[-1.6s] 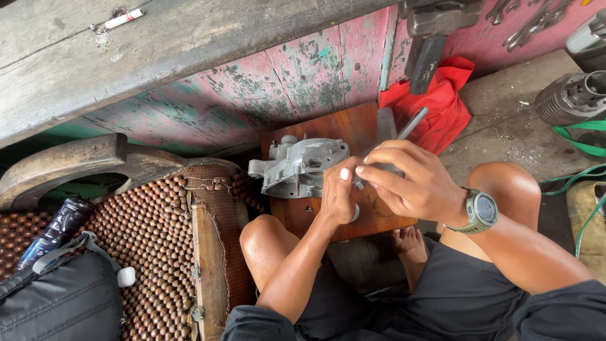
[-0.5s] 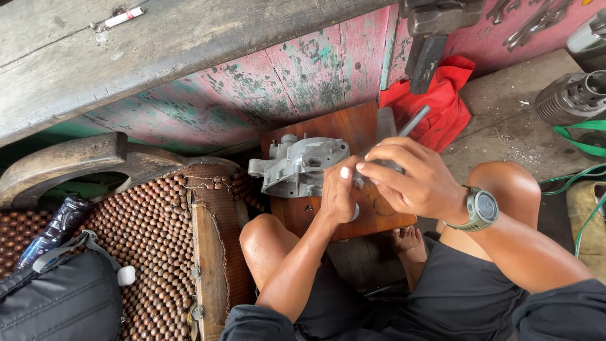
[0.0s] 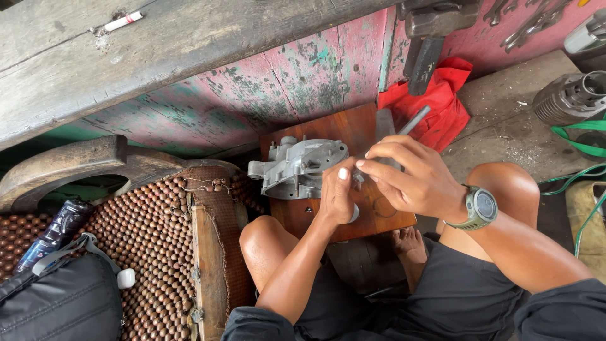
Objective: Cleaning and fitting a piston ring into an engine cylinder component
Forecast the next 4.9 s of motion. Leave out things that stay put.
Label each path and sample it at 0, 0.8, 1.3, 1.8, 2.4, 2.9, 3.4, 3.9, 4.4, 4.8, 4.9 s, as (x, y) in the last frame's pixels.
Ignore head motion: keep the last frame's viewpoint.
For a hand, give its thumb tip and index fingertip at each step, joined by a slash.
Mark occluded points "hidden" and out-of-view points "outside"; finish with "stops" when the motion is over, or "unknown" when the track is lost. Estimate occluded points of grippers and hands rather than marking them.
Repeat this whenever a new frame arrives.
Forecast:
right hand: (377, 168)/(359, 167) (376, 173)/(358, 173) (372, 176)/(354, 177) (377, 168)/(359, 167) (373, 172)/(357, 171) (375, 172)/(359, 169) (370, 178)/(353, 177) (375, 166)/(360, 165) (375, 171)/(358, 171) stops

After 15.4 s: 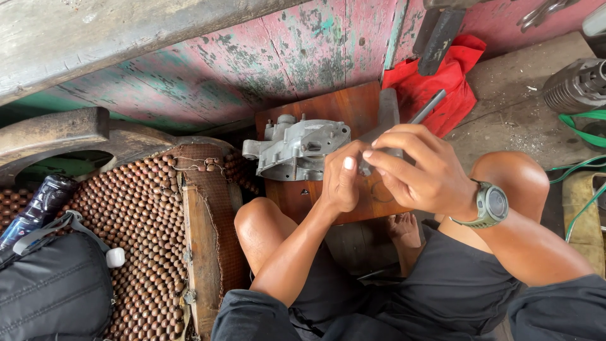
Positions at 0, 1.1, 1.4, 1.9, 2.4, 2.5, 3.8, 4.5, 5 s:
slim grey metal file: (417, 117) (421, 114) (421, 113) (422, 111) (419, 115) (413, 120) (427, 109) (413, 122) (411, 124)
right hand: (385, 160)/(367, 158) (386, 155)/(369, 152) (388, 154)/(369, 152) (388, 152)/(370, 150) (386, 157)/(367, 155) (382, 163)/(363, 162) (391, 148)/(373, 145) (383, 164)/(364, 165) (383, 167)/(364, 168)

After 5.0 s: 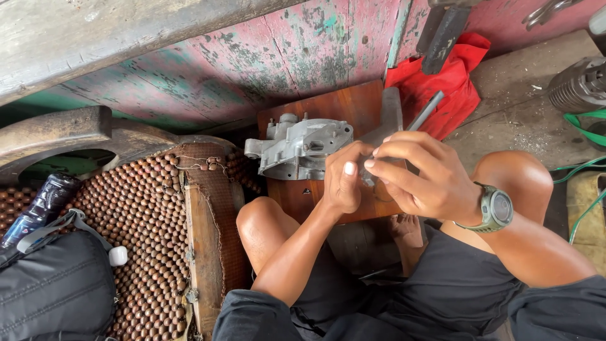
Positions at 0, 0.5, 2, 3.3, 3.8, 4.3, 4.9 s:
slim grey metal file: (416, 124) (418, 122) (417, 123) (422, 112) (422, 112) (422, 110) (427, 106)
right hand: (386, 168)/(368, 169) (387, 166)/(371, 166) (387, 167)/(369, 166) (394, 150)/(378, 148) (393, 153)/(377, 147) (393, 151)/(378, 146) (398, 145)/(382, 142)

